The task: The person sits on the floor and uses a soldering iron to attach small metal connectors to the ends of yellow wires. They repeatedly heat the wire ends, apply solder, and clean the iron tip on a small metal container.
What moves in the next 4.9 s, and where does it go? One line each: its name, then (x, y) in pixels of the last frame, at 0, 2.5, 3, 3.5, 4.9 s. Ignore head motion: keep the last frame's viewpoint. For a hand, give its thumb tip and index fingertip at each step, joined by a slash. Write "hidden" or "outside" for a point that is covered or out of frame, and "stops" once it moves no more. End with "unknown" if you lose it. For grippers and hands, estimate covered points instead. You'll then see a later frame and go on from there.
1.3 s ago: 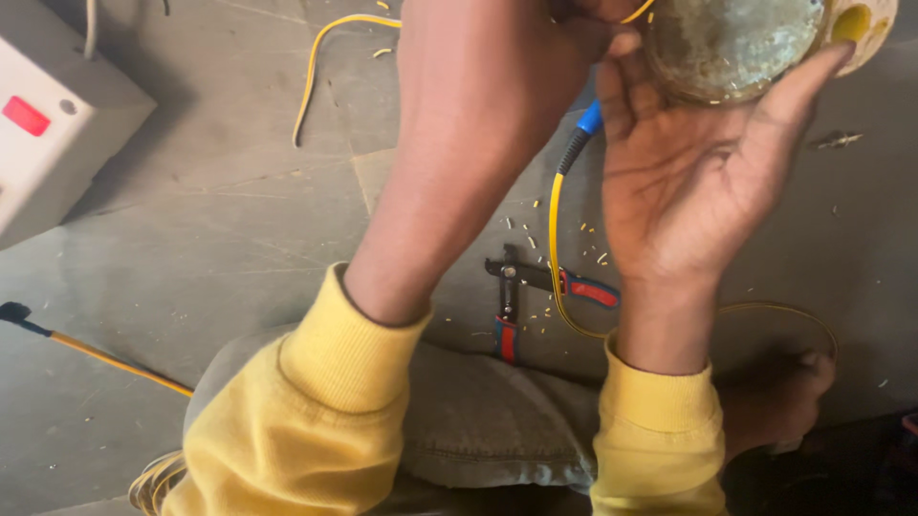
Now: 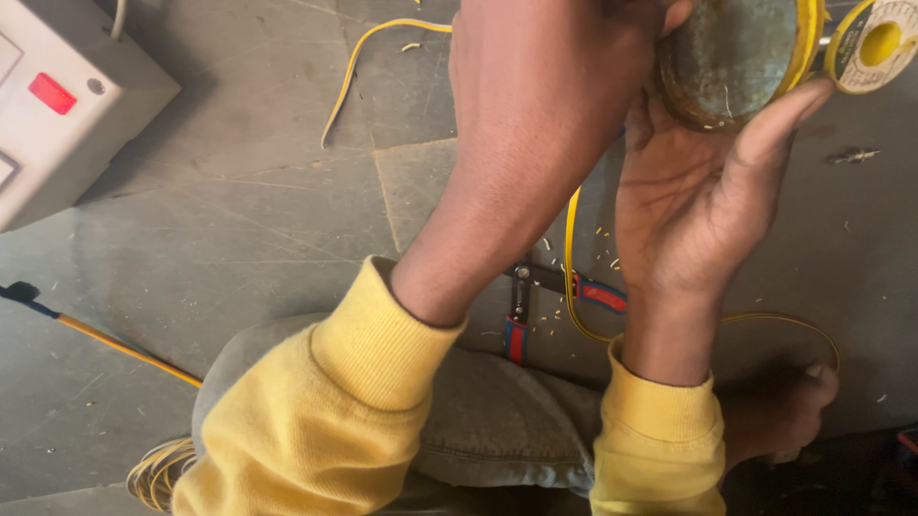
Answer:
round metal flux tin: (732, 54) (756, 59) (769, 63) (502, 214) (502, 214)
yellow wire with metal connector: (427, 24) (722, 8) (686, 7) (650, 5) (490, 12)
left hand: outside/(633, 5) outside/(686, 7) unknown
right hand: (806, 131)/(754, 41) (847, 137)/(767, 48) (842, 123)/(759, 43) (623, 138)/(612, 146) (708, 107)/(731, 95)

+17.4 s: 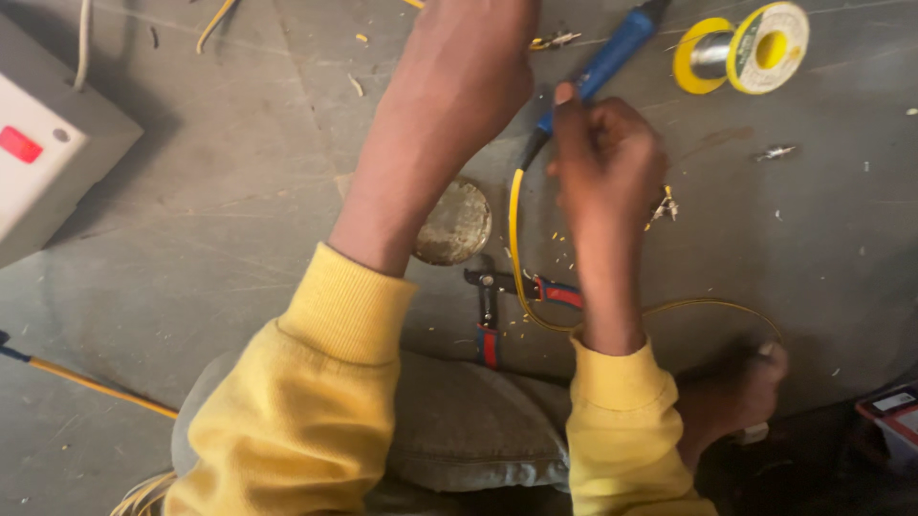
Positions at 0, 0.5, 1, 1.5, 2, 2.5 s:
yellow wire with metal connector: (416, 4) (490, 36) (573, 72) outside hidden outside
blue soldering iron: (614, 54) (601, 86) stops
right hand: (566, 89)/(568, 144) (598, 89)/(618, 85) (578, 108)/(606, 89) (602, 120)/(651, 87) (581, 204)/(591, 194) (629, 189)/(637, 178)

